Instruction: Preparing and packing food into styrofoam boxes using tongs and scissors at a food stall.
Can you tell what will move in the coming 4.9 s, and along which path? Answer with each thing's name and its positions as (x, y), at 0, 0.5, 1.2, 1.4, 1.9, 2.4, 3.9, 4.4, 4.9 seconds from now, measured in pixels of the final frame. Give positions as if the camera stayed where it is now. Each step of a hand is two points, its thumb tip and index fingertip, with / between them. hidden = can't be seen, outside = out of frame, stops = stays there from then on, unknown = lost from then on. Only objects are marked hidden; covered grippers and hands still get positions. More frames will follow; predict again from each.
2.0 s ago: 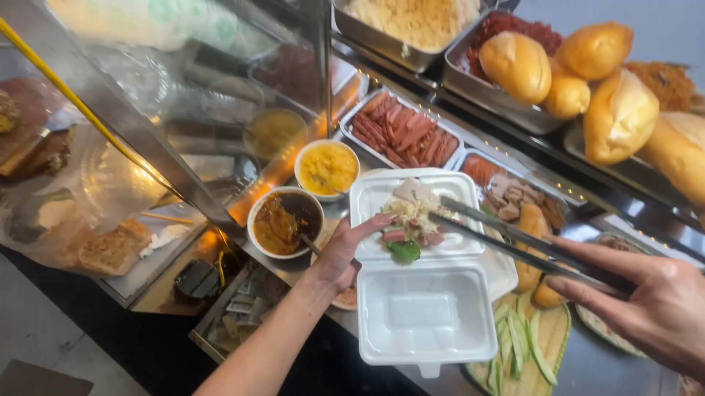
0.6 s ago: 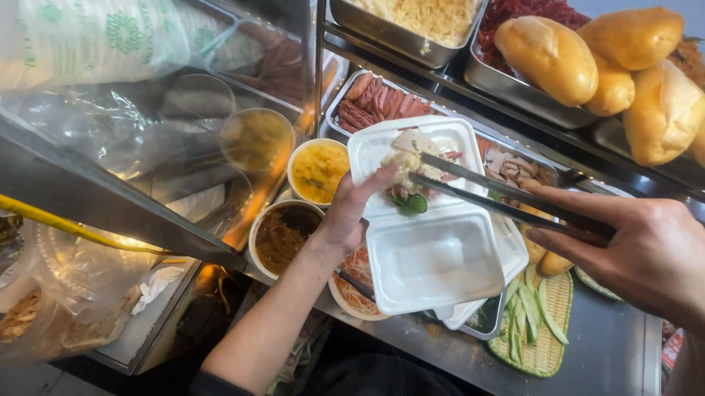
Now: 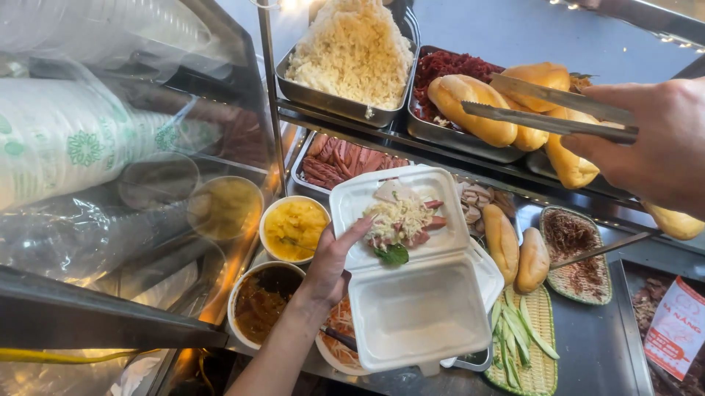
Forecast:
white styrofoam clamshell box: (410, 267) (406, 271) (424, 256) (436, 257) (419, 269) (417, 260) (558, 323) (549, 308) (564, 316)
metal tongs: (556, 110) (509, 74) (525, 70) (500, 80) (460, 92) (497, 72) (680, 122) (695, 114) (661, 121)
golden baguette roll: (471, 109) (454, 51) (443, 75) stops
left hand: (372, 222)/(373, 202) (369, 222)/(373, 202) (386, 206)/(394, 191) (398, 202)/(407, 185) (379, 216)/(387, 200) (372, 201)/(386, 190) (533, 269)/(518, 251) (529, 252)/(516, 242) (547, 258)/(537, 246)
right hand: (568, 136)/(587, 96) (511, 101)/(535, 97) (540, 95)/(550, 60) (509, 100)/(518, 66) (506, 83)/(502, 108) (495, 81)/(497, 63) (690, 137)/(696, 121) outside (663, 137)/(674, 126)

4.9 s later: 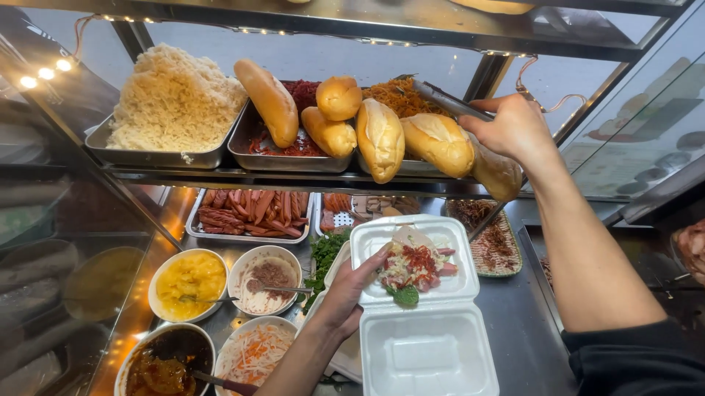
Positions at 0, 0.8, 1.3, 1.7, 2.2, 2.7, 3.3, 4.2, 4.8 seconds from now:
white styrofoam clamshell box: (420, 306) (417, 297) (427, 315) (433, 325) (454, 341) (579, 380) (564, 374) (508, 340) (508, 340)
metal tongs: (457, 105) (496, 105) (514, 294) (508, 326) (547, 350) (663, 373) (695, 360) outside outside
pinch of orange meat floss: (427, 68) (434, 61) (425, 248) (423, 272) (444, 284) (543, 338) (531, 329) (490, 306) (490, 306)
left hand: (387, 255)/(391, 243) (383, 245)/(389, 234) (402, 266)/(405, 245) (407, 274)/(411, 261) (425, 278)/(431, 270) (574, 331)/(549, 320) (534, 315)/(534, 319) outside outside
right hand: (459, 118)/(473, 106) (509, 125)/(507, 104) (550, 328)/(539, 284) (542, 372)/(531, 320) (583, 394)/(569, 335) outside/(682, 369) outside outside outside

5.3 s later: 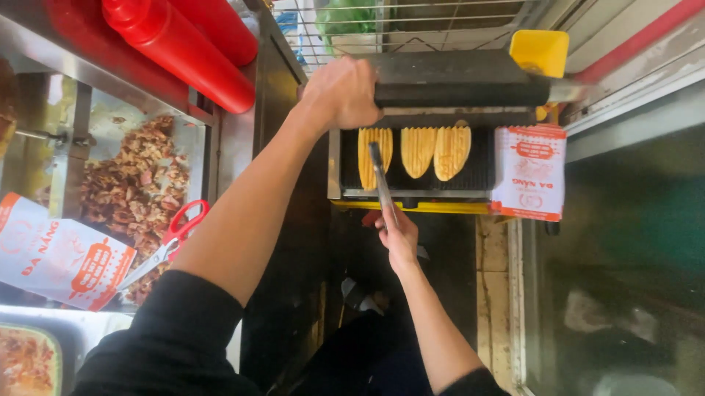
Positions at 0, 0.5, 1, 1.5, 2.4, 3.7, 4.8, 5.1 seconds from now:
metal tongs: (382, 187) (304, 258) outside outside outside outside outside outside
sandwich press lid: (452, 86) (422, 132) (377, 186) stops
flat grill-pressed baguette: (374, 157) (240, 266) outside outside outside outside outside outside
red-handled scissors: (167, 244) (167, 244) (167, 244) (208, 249) (126, 298) outside (205, 390) outside
left hand: (369, 112)/(363, 113) (384, 227)/(384, 214) outside outside outside outside outside outside

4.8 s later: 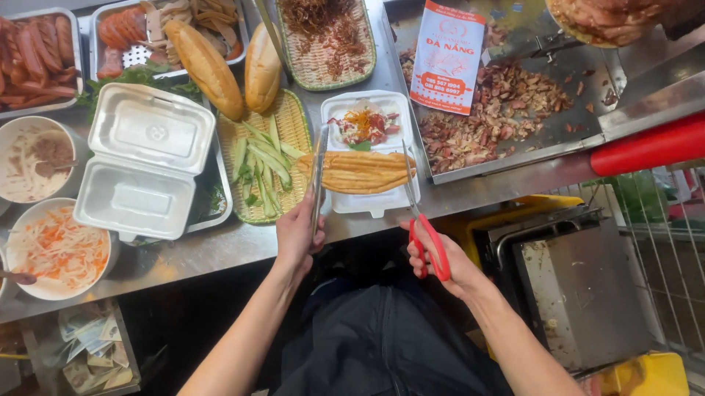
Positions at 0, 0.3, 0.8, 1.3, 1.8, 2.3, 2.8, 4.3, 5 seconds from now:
metal tongs: (317, 181) (297, 199) (311, 202) (313, 194) (317, 191) (320, 197) (321, 189) (343, 184) (346, 183)
flat grill-pressed baguette: (358, 172) (333, 186) (347, 188) (347, 181) (343, 176) (345, 184) (344, 176) (364, 177) (370, 183)
red-handled scissors: (420, 218) (408, 236) (400, 230) (395, 235) (394, 234) (389, 227) (387, 230) (398, 234) (430, 234)
left hand: (309, 190)/(321, 200) (293, 207)/(307, 218) (301, 206)/(314, 217) (306, 200)/(318, 213) (309, 199)/(320, 211) (311, 202)/(321, 215) (314, 199)/(323, 210) (334, 197)/(342, 208) (330, 190)/(327, 215)
right hand: (414, 223)/(403, 226) (403, 241)/(396, 248) (396, 234)/(387, 241) (392, 240)/(385, 247) (393, 238)/(384, 247) (383, 231)/(377, 241) (382, 233)/(376, 244) (395, 238)/(385, 247) (426, 239)/(429, 258)

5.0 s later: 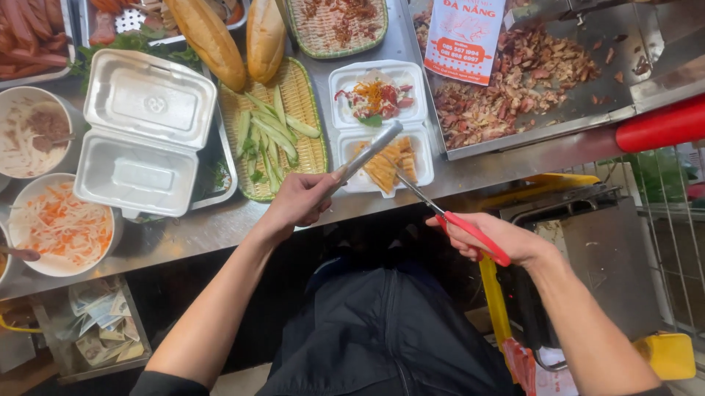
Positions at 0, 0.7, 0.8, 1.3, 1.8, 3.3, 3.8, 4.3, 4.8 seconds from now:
metal tongs: (358, 163) (342, 155) (341, 153) (340, 166) (345, 177) (360, 204) (351, 201) (340, 194) (341, 191)
flat grill-pressed baguette: (382, 163) (376, 154) (377, 155) (376, 159) (368, 149) (383, 162) stops
red-handled scissors: (447, 217) (427, 204) (428, 205) (422, 209) (397, 213) (423, 209) (420, 210) (411, 216) (505, 134)
left hand: (341, 169)/(338, 196) (327, 169)/(329, 193) (326, 168)/(329, 191) (325, 175)/(325, 200) (338, 190)/(354, 224) (347, 219)/(353, 232) (338, 211)/(344, 234) (326, 210)/(325, 215) (343, 213)/(331, 214)
right hand: (442, 222)/(445, 241) (423, 214)/(416, 223) (423, 215)/(416, 224) (414, 223)/(415, 231) (390, 219)/(382, 225) (413, 214)/(407, 221) (413, 215)/(408, 226) (402, 224)/(410, 243) (504, 158)/(514, 130)

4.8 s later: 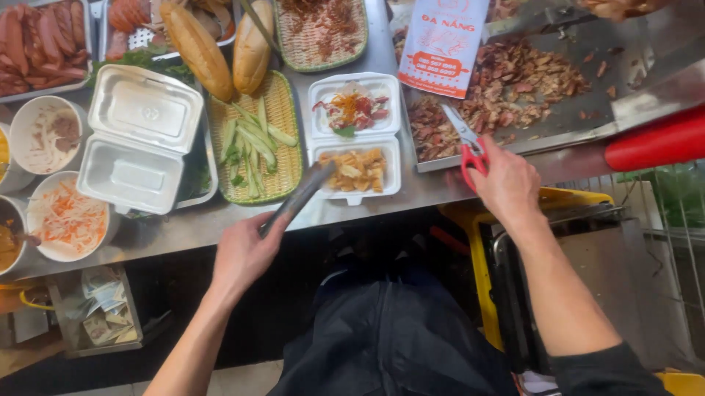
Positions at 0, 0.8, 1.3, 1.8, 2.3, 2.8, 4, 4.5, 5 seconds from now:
metal tongs: (297, 198) (441, 139) (437, 130) stops
red squeeze bottle: (657, 144) (657, 144) (553, 121) (412, 147) (435, 144) (444, 155) (678, 130) (473, 210) (473, 210)
red squeeze bottle: hidden outside outside outside outside outside outside (582, 115) (473, 94)
left hand: (289, 219)/(285, 219) (459, 155)/(440, 140) (329, 203)/(337, 199) (238, 224)/(257, 227) (249, 214)/(260, 236) (274, 206)/(286, 214) (675, 175)/(635, 96) (287, 185)/(295, 180) (253, 218)/(270, 215)
right hand: (469, 172)/(482, 145) outside/(642, 163) (561, 154)/(558, 95) (336, 173)/(359, 141) (373, 163)/(402, 128) (402, 159)/(433, 124) outside (550, 134)/(581, 75) (326, 138)/(356, 76)

